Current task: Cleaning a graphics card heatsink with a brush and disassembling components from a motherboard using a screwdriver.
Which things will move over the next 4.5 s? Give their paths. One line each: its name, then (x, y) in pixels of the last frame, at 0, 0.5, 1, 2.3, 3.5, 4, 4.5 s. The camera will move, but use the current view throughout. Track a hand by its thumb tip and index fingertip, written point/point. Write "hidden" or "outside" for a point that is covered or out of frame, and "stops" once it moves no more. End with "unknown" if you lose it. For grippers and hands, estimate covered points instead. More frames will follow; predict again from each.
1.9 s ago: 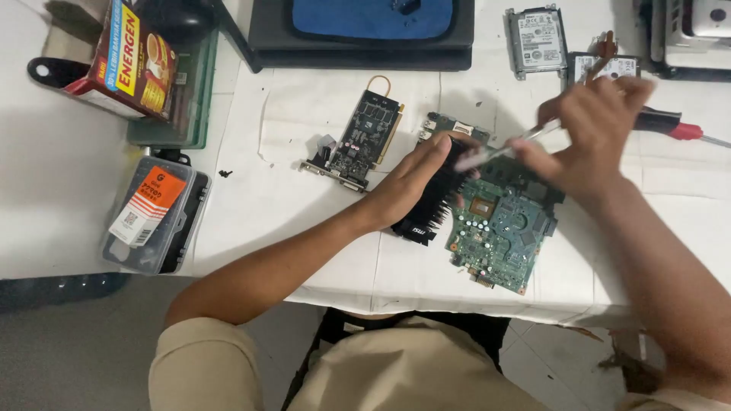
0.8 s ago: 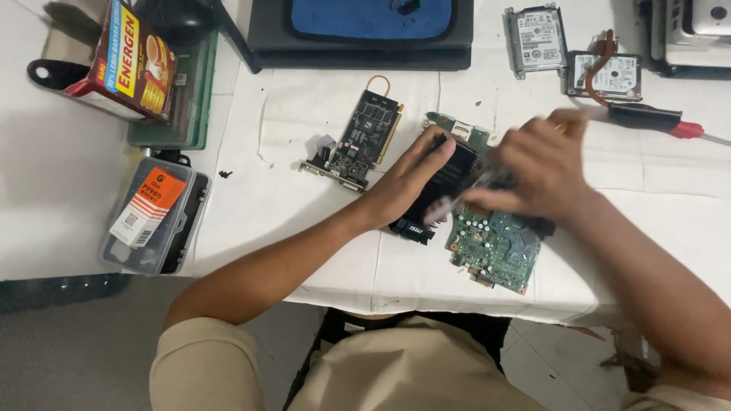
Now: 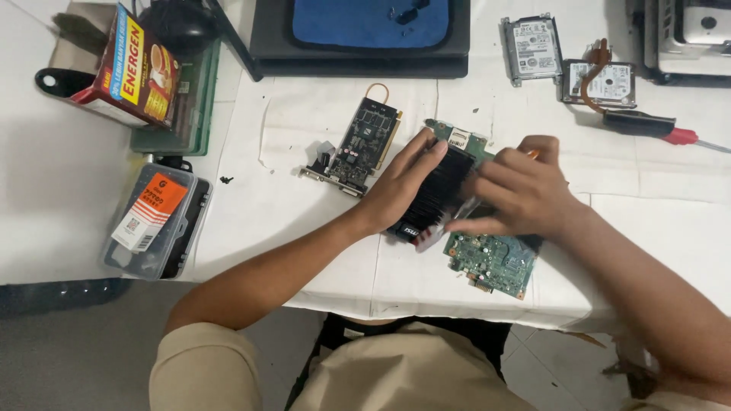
toothbrush with red and white bristles: (473, 202) (501, 163) (525, 139) (526, 151) (528, 142) (509, 159) (485, 180)
left hand: (441, 147)/(431, 124) (440, 143)/(450, 149) (440, 141)/(447, 130) (428, 130)/(462, 135) (441, 144)/(446, 147) (439, 143)/(433, 152) (429, 138)/(442, 157)
right hand: (444, 235)/(484, 195) (482, 179)/(512, 148) (518, 141)/(547, 122) (512, 161)/(554, 135) (508, 144)/(553, 128) (484, 176)/(524, 141) (456, 205)/(492, 168)

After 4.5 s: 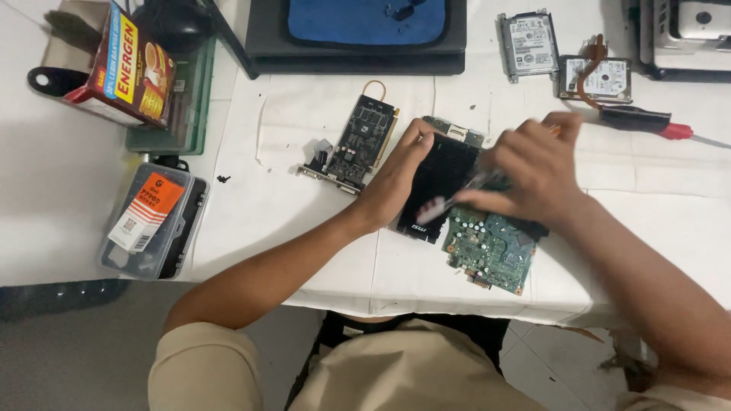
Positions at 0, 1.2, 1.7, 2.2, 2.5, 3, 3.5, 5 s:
black finned MSI heatsink: (436, 187) (440, 187) (442, 190) (434, 188) (435, 184) (436, 184) (444, 181) (451, 180)
toothbrush with red and white bristles: (482, 178) (483, 187) (486, 185) (525, 133) (484, 183) (513, 146) (558, 103) (447, 128)
left hand: (426, 136)/(440, 155) (452, 152)/(483, 138) (450, 152)/(483, 140) (441, 142)/(479, 134) (432, 137)/(470, 134) (434, 138)/(438, 123) (452, 166)/(442, 153) (419, 158)/(434, 126)
right hand: (454, 203)/(489, 166) (445, 215)/(487, 173) (452, 213)/(492, 174) (510, 144)/(546, 116) (453, 212)/(492, 172) (488, 158)/(528, 127) (552, 108)/(571, 88) (616, 80)/(566, 78)

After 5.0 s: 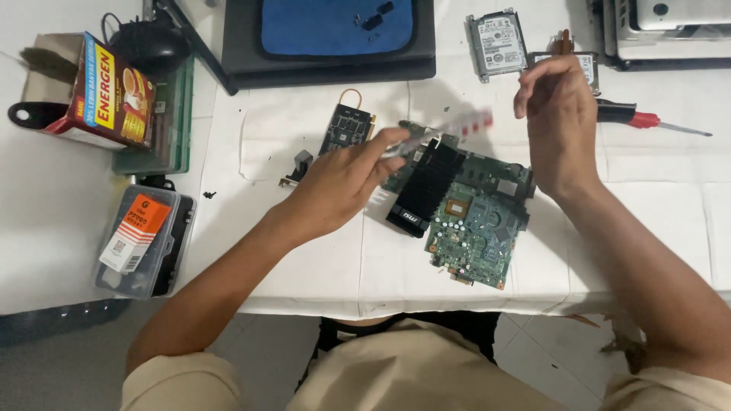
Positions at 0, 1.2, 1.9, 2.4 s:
black finned MSI heatsink: (426, 187) (424, 185) (386, 222) (386, 222)
toothbrush with red and white bristles: (418, 137) (360, 156) (316, 185) (319, 209)
green laptop motherboard: (472, 210) (472, 210) (472, 205) (480, 187)
left hand: (393, 167)/(406, 136) (350, 159)/(344, 151) (297, 193)/(303, 188) (303, 218)/(314, 203)
right hand: (571, 84)/(528, 82) (412, 242)/(424, 140) (421, 231)/(419, 171) (447, 217)/(462, 158)

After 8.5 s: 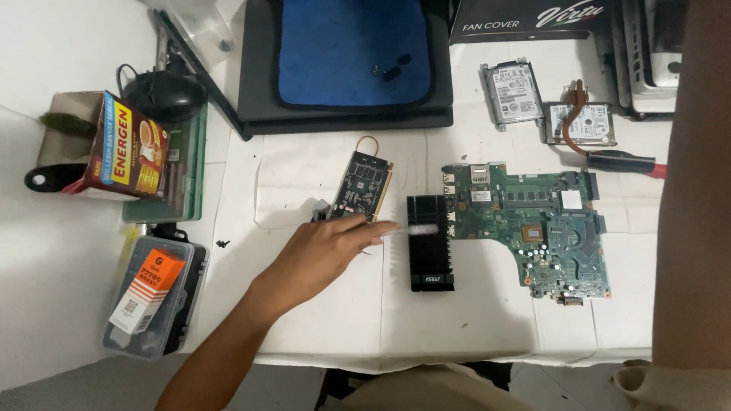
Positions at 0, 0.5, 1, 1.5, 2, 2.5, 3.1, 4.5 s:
black finned MSI heatsink: (429, 243) (429, 243) (429, 243) (429, 243) (429, 243) (429, 243) (427, 250) (430, 258)
toothbrush with red and white bristles: (377, 232) (377, 236) (369, 233) (378, 219) (439, 228) (475, 214) (455, 249) (463, 228)
left hand: (372, 242)/(395, 228) (372, 248)/(395, 236) (359, 247)/(384, 231) (382, 237)/(387, 216) (445, 234)/(449, 221) (430, 315)/(431, 207) (422, 320)/(439, 216) (423, 335)/(439, 219)

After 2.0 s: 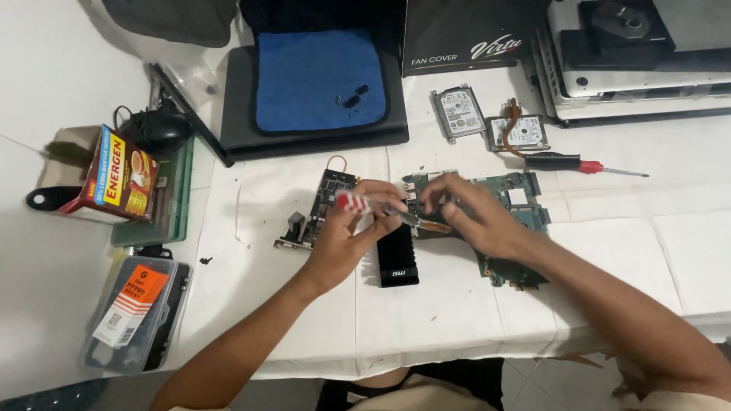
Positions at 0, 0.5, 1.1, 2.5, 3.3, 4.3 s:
toothbrush with red and white bristles: (394, 212) (434, 208) (421, 243) (426, 224) (425, 234) (460, 180)
left hand: (399, 217)/(403, 206) (397, 297)/(392, 202) (390, 303)/(400, 210) (390, 314)/(399, 212) stops
right hand: (440, 207)/(423, 199) (432, 210)/(443, 203) (415, 243)/(433, 227) (418, 226)/(442, 210) (415, 236)/(437, 218) (445, 187)/(471, 179)

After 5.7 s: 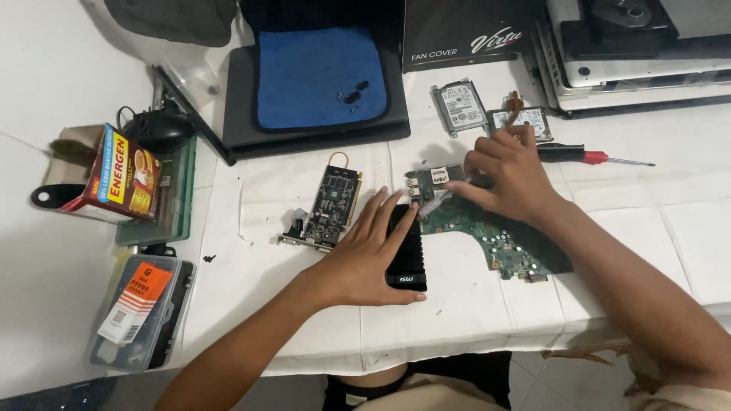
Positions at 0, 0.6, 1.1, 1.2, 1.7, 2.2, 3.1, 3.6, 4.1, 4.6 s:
black finned MSI heatsink: (405, 247) (399, 234) (401, 241) (400, 236) (404, 238) (390, 239) (390, 249) stops
toothbrush with red and white bristles: (459, 186) (447, 224) (462, 193) (458, 207) (445, 230) (451, 195) (433, 248) (441, 211) (465, 182) (444, 215)
left hand: (421, 310)/(417, 208) (423, 290)/(412, 183) (423, 294)/(419, 191) (421, 291)/(421, 197) (427, 294)/(420, 217) (403, 305)/(403, 208) (391, 319)/(398, 194) (392, 317)/(402, 201) stops
right hand: (443, 194)/(470, 181) (437, 226)/(455, 213) (450, 197)/(464, 195) (448, 205)/(463, 201) (434, 236)/(454, 223) (436, 212)/(459, 197) (426, 261)/(435, 230) (435, 226)/(449, 207) (448, 189)/(472, 185) (435, 225)/(454, 207)

